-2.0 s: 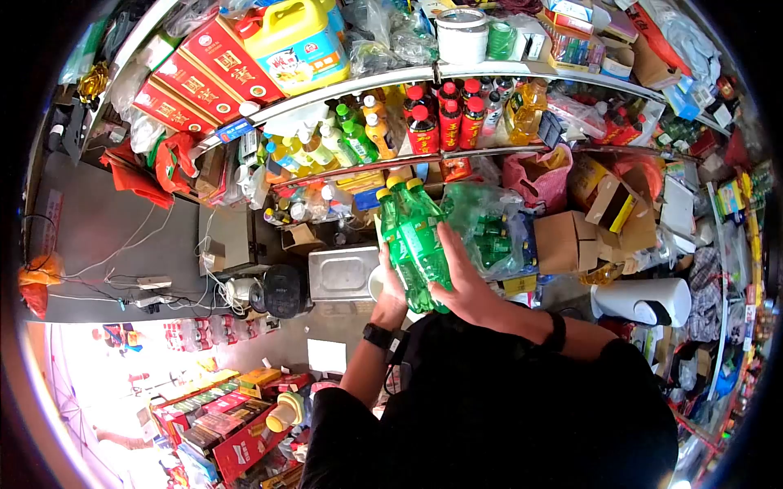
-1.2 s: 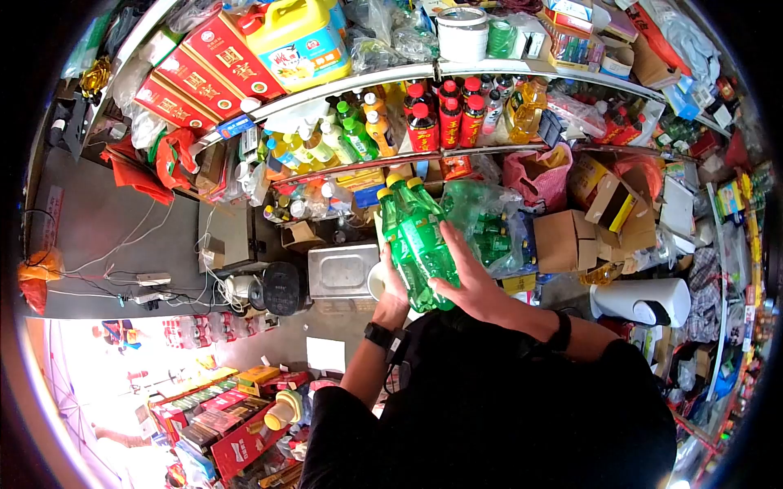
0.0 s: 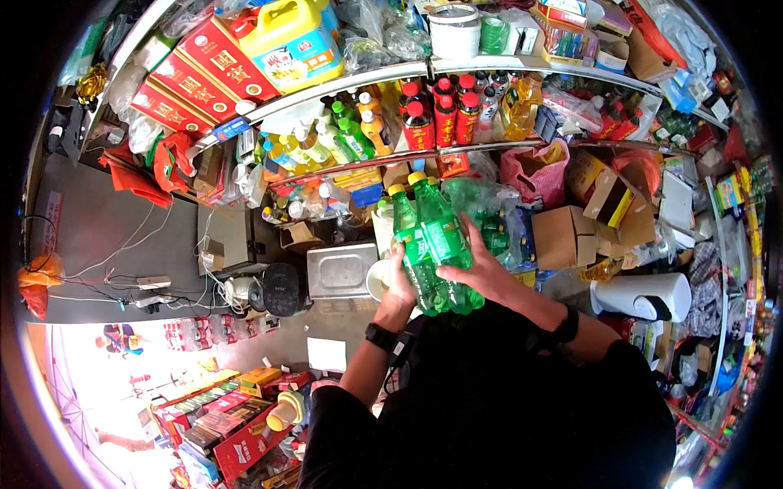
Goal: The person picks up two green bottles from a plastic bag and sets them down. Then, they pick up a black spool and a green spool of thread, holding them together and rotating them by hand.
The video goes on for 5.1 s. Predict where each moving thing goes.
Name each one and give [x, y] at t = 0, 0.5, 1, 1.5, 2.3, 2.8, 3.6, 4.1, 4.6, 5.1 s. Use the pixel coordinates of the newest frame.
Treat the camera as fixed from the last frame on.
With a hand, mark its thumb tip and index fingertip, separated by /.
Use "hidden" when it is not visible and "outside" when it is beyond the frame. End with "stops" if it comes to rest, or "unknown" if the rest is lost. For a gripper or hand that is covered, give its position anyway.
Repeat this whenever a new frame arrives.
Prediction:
bunch of green soda bottles: [434, 247] [443, 244] [476, 252] [507, 255] [514, 235] [488, 236] [475, 243] stops
clear plastic bag of bottles: [487, 215] [487, 215] [487, 215] [487, 215] [487, 215] [487, 215] [487, 215] [477, 216] [475, 220] [468, 228]
left hand: [397, 242]/[424, 226] [411, 237]/[429, 226] [464, 238]/[473, 242] [510, 239]/[507, 234] [532, 223]/[528, 214] [497, 226]/[493, 221] [481, 243]/[473, 217] [462, 241]/[453, 228] [458, 231]/[456, 232] [452, 240]/[450, 242]
right hand: [439, 273]/[464, 216] [452, 270]/[470, 215] [489, 266]/[498, 234] [522, 248]/[516, 245] [530, 231]/[520, 227] [490, 231]/[487, 228] [476, 251]/[475, 251] [500, 250]/[490, 229] [497, 243]/[494, 218] [502, 244]/[507, 221]

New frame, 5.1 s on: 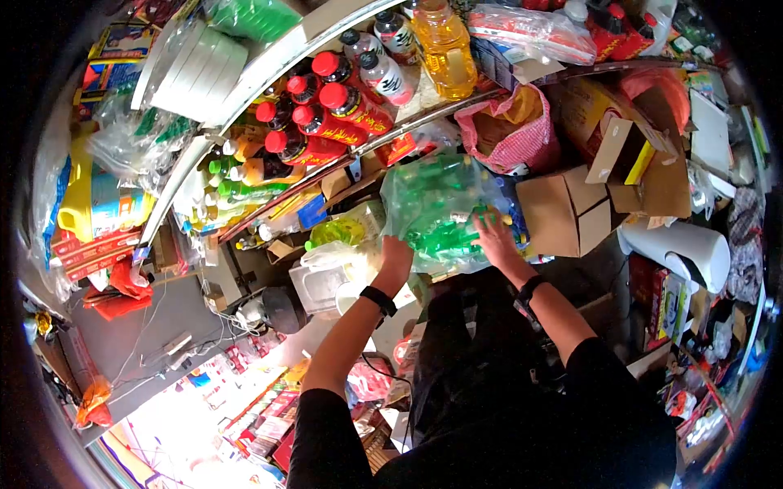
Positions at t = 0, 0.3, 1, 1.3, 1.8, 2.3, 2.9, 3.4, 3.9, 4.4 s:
left hand: [404, 257]/[404, 259] [416, 266]/[416, 266] [402, 281]/[414, 276] [357, 321]/[367, 315] [334, 382]/[338, 373] [340, 402]/[341, 395] outside outside [240, 472]/[253, 477] [288, 428]/[286, 423]
right hand: [473, 243]/[474, 213] [464, 244]/[467, 216] [472, 260]/[454, 242] [443, 311]/[435, 300] [350, 335]/[344, 318] [286, 384]/[280, 373] [316, 398]/[314, 395] [315, 382]/[315, 377] [303, 389]/[304, 385] [281, 353]/[283, 346]

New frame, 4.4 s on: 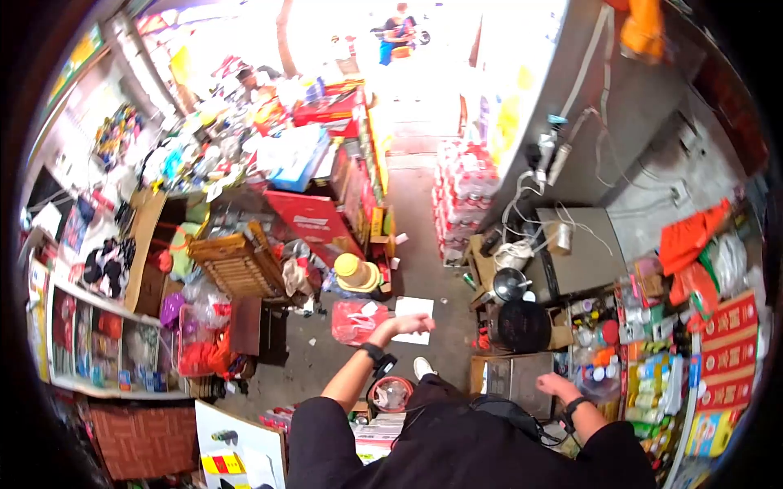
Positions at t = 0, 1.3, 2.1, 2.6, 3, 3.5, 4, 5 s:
left hand: [426, 331]/[433, 330] [304, 376]/[304, 369] [90, 402]/[82, 391] unknown
right hand: [536, 386]/[537, 385] [400, 284]/[401, 284] [319, 299]/[319, 299] [258, 317]/[261, 318] [217, 339]/[221, 336] [182, 362]/[185, 361] [178, 383]/[181, 383] [171, 386]/[172, 386]

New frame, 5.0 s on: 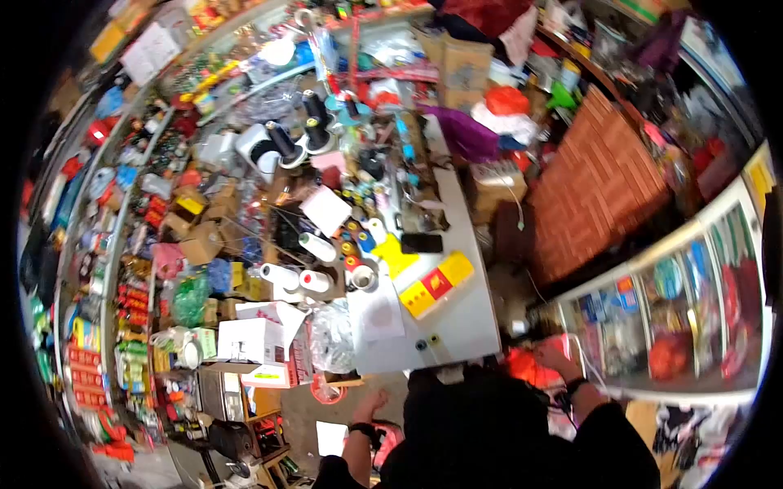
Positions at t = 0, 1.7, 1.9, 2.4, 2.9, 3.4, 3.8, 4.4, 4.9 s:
left hand: [384, 395]/[386, 397] [372, 395]/[375, 393] [372, 391]/[376, 390] [377, 390]/[382, 389] [380, 391]/[385, 389] [392, 355]/[394, 346] [421, 352]/[413, 330] [435, 344]/[432, 331] [438, 345]/[430, 324]
right hand: [533, 358]/[535, 356] [540, 333]/[542, 337] [545, 333]/[546, 338] [546, 340]/[547, 344] [546, 345]/[548, 347] [526, 326]/[528, 324] [448, 334]/[440, 322] [438, 341]/[431, 331] [445, 342]/[437, 330]

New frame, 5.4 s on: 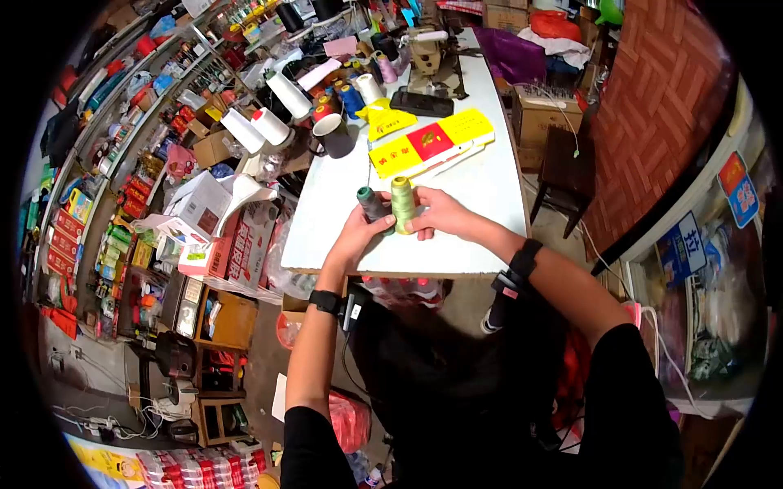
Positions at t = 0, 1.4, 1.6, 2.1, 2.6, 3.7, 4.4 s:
black thread spool: [372, 205] [377, 120] [376, 120] [378, 117] [376, 113] [366, 117] [375, 119]
green thread spool: [403, 204] [409, 108] [407, 107] [408, 110] [415, 104] [431, 110] [427, 110]
left hand: [394, 215]/[390, 197] [364, 110]/[390, 109] [361, 110]/[388, 108] [348, 112]/[383, 104] [366, 112]/[376, 107] [373, 111]/[369, 106] [390, 117]/[379, 106]
right hand: [405, 224]/[404, 207] [417, 107]/[406, 103] [417, 105]/[403, 103] [418, 105]/[401, 107] [424, 107]/[414, 101] stops

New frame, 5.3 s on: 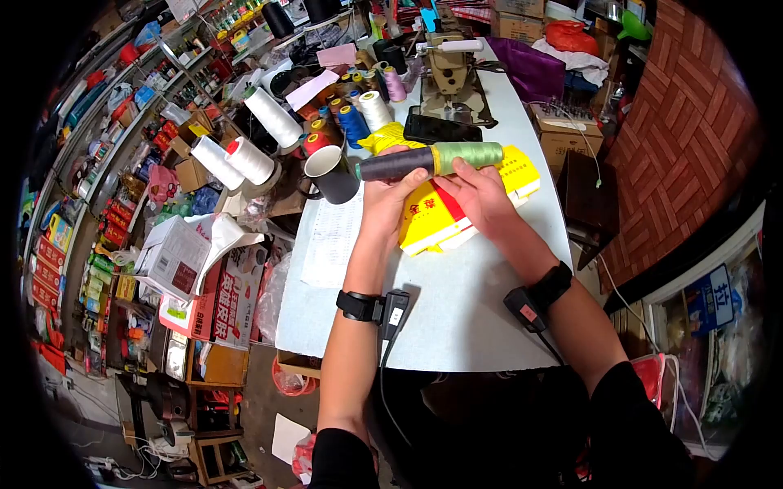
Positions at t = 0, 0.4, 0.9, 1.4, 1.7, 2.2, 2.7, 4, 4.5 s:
black thread spool: [396, 164] [397, 164] [393, 162] [357, 130] [371, 117] [415, 126] [426, 132] [425, 203] [417, 219]
green thread spool: [467, 156] [466, 159] [465, 159] [425, 161] [413, 177] [430, 192] [436, 200] [433, 257] [432, 262]
left hand: [428, 172]/[406, 149] [427, 172]/[406, 150] [435, 176]/[413, 144] [385, 149]/[359, 137] [381, 148]/[365, 134] [421, 166]/[400, 137] [429, 173]/[413, 146] [364, 152]/[385, 151] [356, 152]/[377, 152]
right hand: [457, 159]/[450, 147] [455, 158]/[451, 151] [457, 157]/[445, 147] [456, 160]/[444, 153] [432, 183]/[428, 170] [433, 180]/[432, 155] [434, 178]/[433, 149] [436, 237]/[402, 196] [443, 251]/[394, 207]

